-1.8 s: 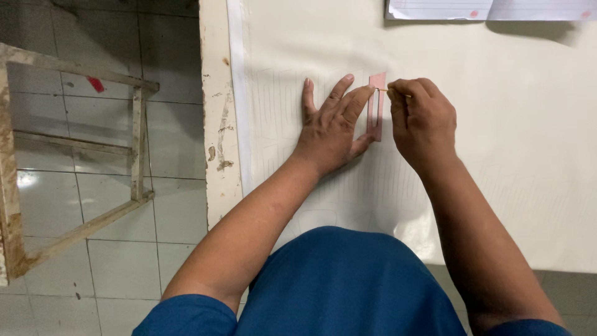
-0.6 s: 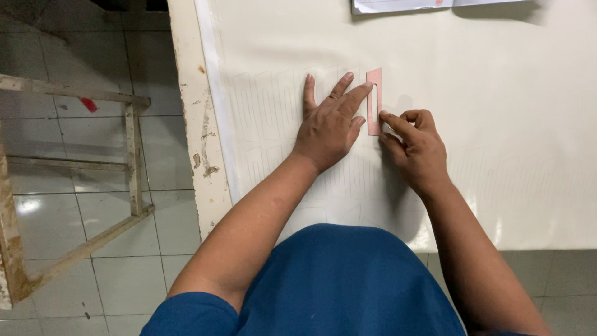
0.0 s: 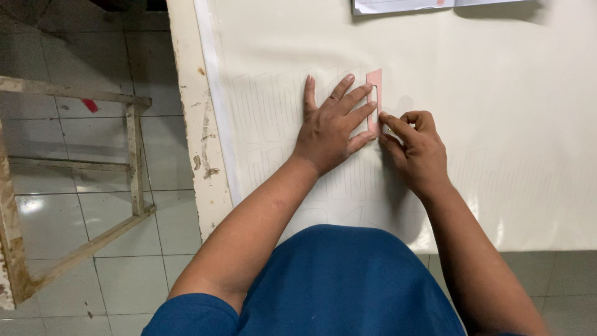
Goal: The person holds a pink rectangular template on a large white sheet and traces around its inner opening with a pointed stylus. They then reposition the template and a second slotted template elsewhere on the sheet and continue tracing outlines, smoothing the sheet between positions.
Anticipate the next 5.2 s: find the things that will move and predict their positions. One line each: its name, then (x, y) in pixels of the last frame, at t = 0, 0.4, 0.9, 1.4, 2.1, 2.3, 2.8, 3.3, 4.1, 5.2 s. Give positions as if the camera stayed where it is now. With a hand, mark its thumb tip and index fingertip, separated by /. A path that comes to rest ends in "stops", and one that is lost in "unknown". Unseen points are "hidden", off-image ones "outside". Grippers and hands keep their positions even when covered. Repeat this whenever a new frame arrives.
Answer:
thin yellow pointed stylus: hidden hidden hidden (383, 96) (399, 71) (397, 110) (395, 143) (384, 134) (389, 126) (467, 192)
left hand: (373, 136)/(374, 109) (373, 136)/(373, 109) (372, 139)/(372, 112) (372, 133)/(375, 109) (376, 135)/(374, 112) (374, 136)/(373, 112) (368, 135)/(368, 124) (374, 140)/(366, 124) (376, 138)/(371, 90) (370, 133)/(369, 84)
right hand: (384, 139)/(383, 116) (383, 140)/(381, 115) (408, 109)/(403, 100) (382, 92)/(386, 89) (399, 70)/(401, 70) (397, 111)/(400, 110) (396, 147)/(396, 143) (384, 134)/(385, 130) (390, 123)/(393, 123) (460, 189)/(471, 173)

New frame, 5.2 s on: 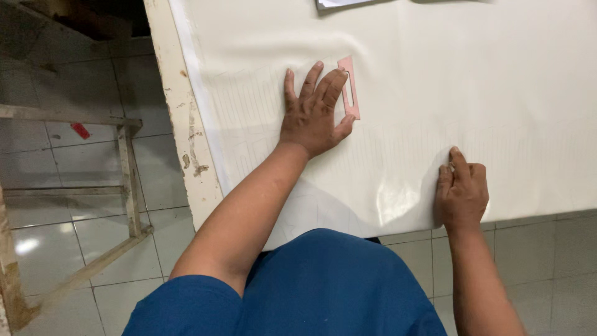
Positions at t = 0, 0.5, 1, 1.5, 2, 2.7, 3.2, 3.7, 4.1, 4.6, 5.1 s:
pink slotted rectangular template: (350, 89) (347, 87) (346, 85) (362, 86) (369, 85) stops
thin yellow pointed stylus: (451, 167) (452, 167) (454, 165) (450, 151) (390, 111) (389, 116) (389, 117) (382, 93) (375, 72) (371, 51) (389, 57)
left hand: (351, 119)/(344, 73) (348, 117)/(342, 78) (348, 114)/(341, 78) (366, 120)/(359, 81) (362, 107)/(366, 82) (365, 109)/(366, 83) (369, 117)/(366, 83) stops
right hand: (444, 165)/(452, 149) (449, 166)/(451, 144) (451, 162)/(452, 142) (448, 151)/(447, 141) (386, 113)/(377, 99) (385, 116)/(375, 102) (380, 119)/(375, 101) (394, 84)/(391, 75) (376, 67)/(378, 64) (372, 50)/(373, 48) (389, 63)/(390, 60)

